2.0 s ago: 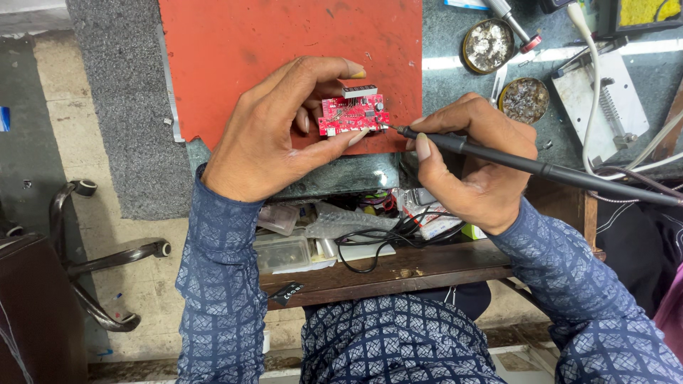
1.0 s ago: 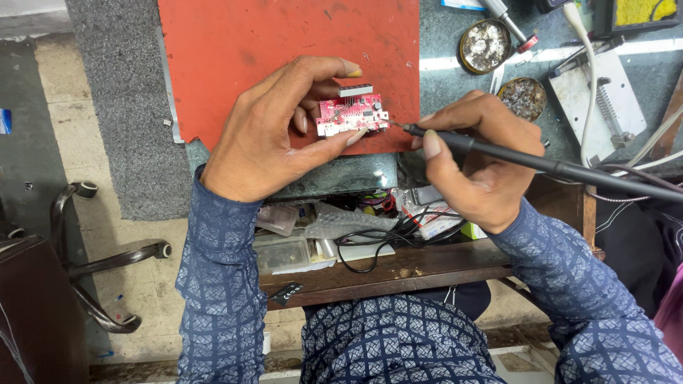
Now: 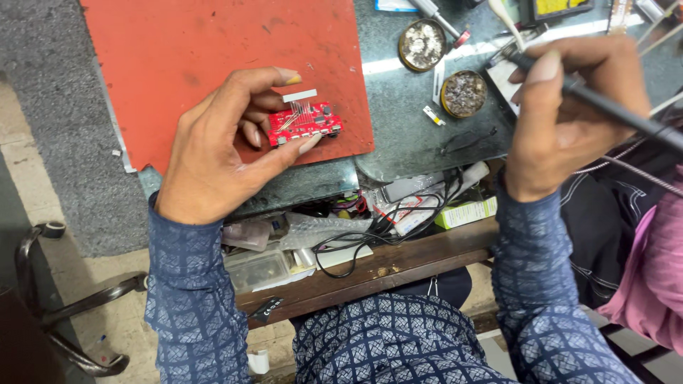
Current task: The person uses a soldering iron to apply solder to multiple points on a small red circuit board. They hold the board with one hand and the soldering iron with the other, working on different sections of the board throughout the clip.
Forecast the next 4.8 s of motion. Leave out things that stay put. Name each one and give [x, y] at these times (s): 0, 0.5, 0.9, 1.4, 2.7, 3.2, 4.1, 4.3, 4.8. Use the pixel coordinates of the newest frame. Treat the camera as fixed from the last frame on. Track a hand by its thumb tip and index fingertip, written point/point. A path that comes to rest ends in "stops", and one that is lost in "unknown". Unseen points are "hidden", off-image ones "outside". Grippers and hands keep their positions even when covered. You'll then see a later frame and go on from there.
black corded soldering iron: [598, 102] [549, 122] [502, 109] [490, 105] [446, 184] [443, 186] [441, 184] [442, 183] [447, 182]
right hand: [547, 61]/[544, 65] [505, 73]/[517, 65] [472, 74]/[476, 55] [465, 80]/[468, 66] [407, 162]/[407, 146] [402, 166]/[401, 150] [398, 166]/[397, 147] stops

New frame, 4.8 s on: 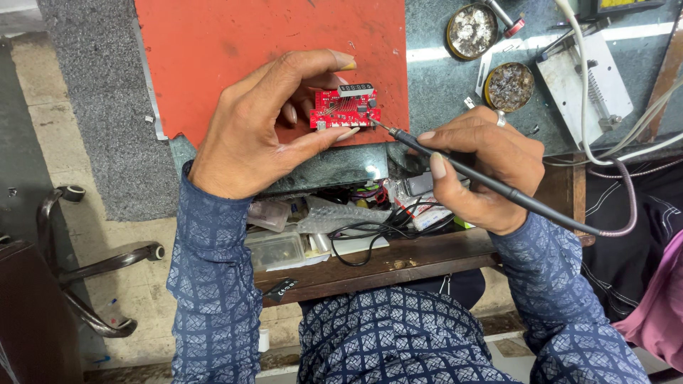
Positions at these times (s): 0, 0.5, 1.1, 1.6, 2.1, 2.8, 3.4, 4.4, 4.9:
black corded soldering iron: [482, 180] [487, 177] [490, 170] [486, 174] [491, 175] [497, 165] [500, 166] [481, 181] [482, 181]
right hand: [431, 155]/[435, 137] [438, 155]/[440, 137] [441, 144]/[439, 131] [437, 149]/[438, 134] [441, 150]/[443, 135] [465, 142]/[456, 121] [466, 143]/[460, 124] [439, 160]/[431, 139] [438, 159]/[429, 138]

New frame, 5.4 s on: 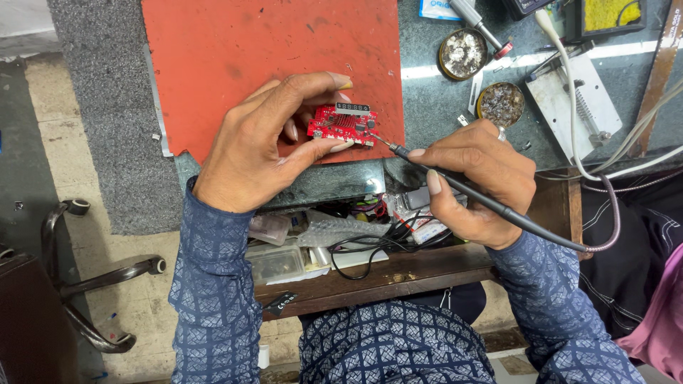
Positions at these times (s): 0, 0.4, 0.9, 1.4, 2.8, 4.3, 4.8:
right hand: [432, 173]/[423, 154] [429, 173]/[422, 153] [429, 172]/[422, 151] [435, 174]/[427, 153] [445, 159]/[433, 152] [451, 160]/[436, 152] [445, 164]/[431, 153]

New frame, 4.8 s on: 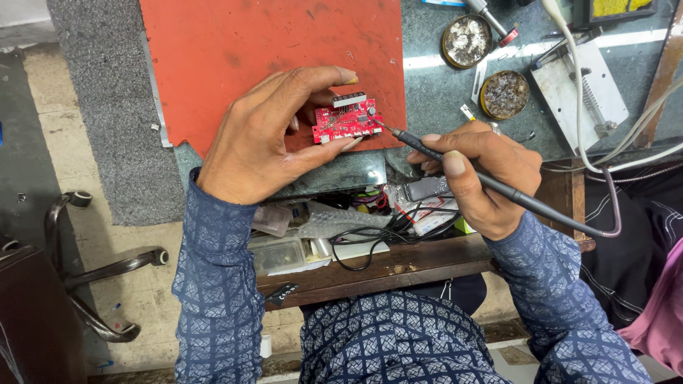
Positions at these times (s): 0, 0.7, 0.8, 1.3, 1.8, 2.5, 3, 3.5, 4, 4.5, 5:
small red circuit board with display: [346, 118] [347, 116] [348, 116] [348, 118] [348, 116] [347, 115] [347, 114] [346, 112] [346, 106] [345, 105] [337, 98]
black corded soldering iron: [487, 180] [494, 178] [497, 179] [506, 182] [508, 181] [510, 181] [508, 179] [508, 179] [507, 178] [508, 174] [509, 172]
left hand: [350, 143]/[347, 72] [351, 140]/[348, 69] [351, 139]/[350, 69] [344, 138]/[350, 69] [333, 128]/[341, 63] [332, 122]/[337, 65] [329, 120]/[338, 62] [331, 125]/[340, 61] [335, 126]/[337, 65] [346, 115]/[332, 60] [338, 105]/[319, 49]
right hand: [449, 154]/[435, 143] [464, 149]/[448, 139] [469, 149]/[453, 137] [483, 152]/[463, 147] [488, 154]/[466, 144] [493, 155]/[473, 142] [490, 154]/[471, 141] [489, 153]/[471, 140] [489, 152]/[471, 139] [494, 147]/[476, 134] [498, 142]/[484, 127]

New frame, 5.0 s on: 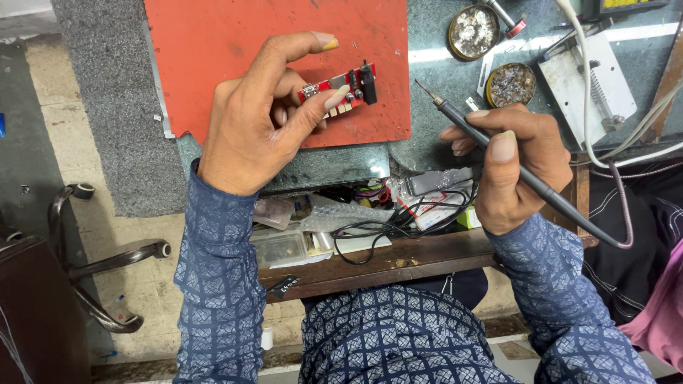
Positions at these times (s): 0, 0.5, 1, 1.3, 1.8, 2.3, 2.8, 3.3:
small red circuit board with display: [339, 90] [337, 86] [336, 80] [335, 76] [327, 68] [329, 75] [353, 96] [361, 128]
black corded soldering iron: [512, 165] [510, 163] [510, 163] [509, 162] [509, 162] [504, 133] [434, 99] [450, 106]
left hand: [341, 97]/[322, 39] [337, 88]/[311, 37] [331, 81]/[307, 34] [331, 76]/[304, 32] [313, 54]/[284, 18] [328, 79]/[306, 24] [342, 102]/[326, 48] [379, 160]/[339, 56]
right hand: [502, 135]/[488, 120] [500, 134]/[485, 119] [498, 134]/[483, 122] [497, 133]/[482, 121] [499, 136]/[485, 119] [457, 101]/[455, 64] [379, 102]/[392, 72] [398, 118]/[409, 91]

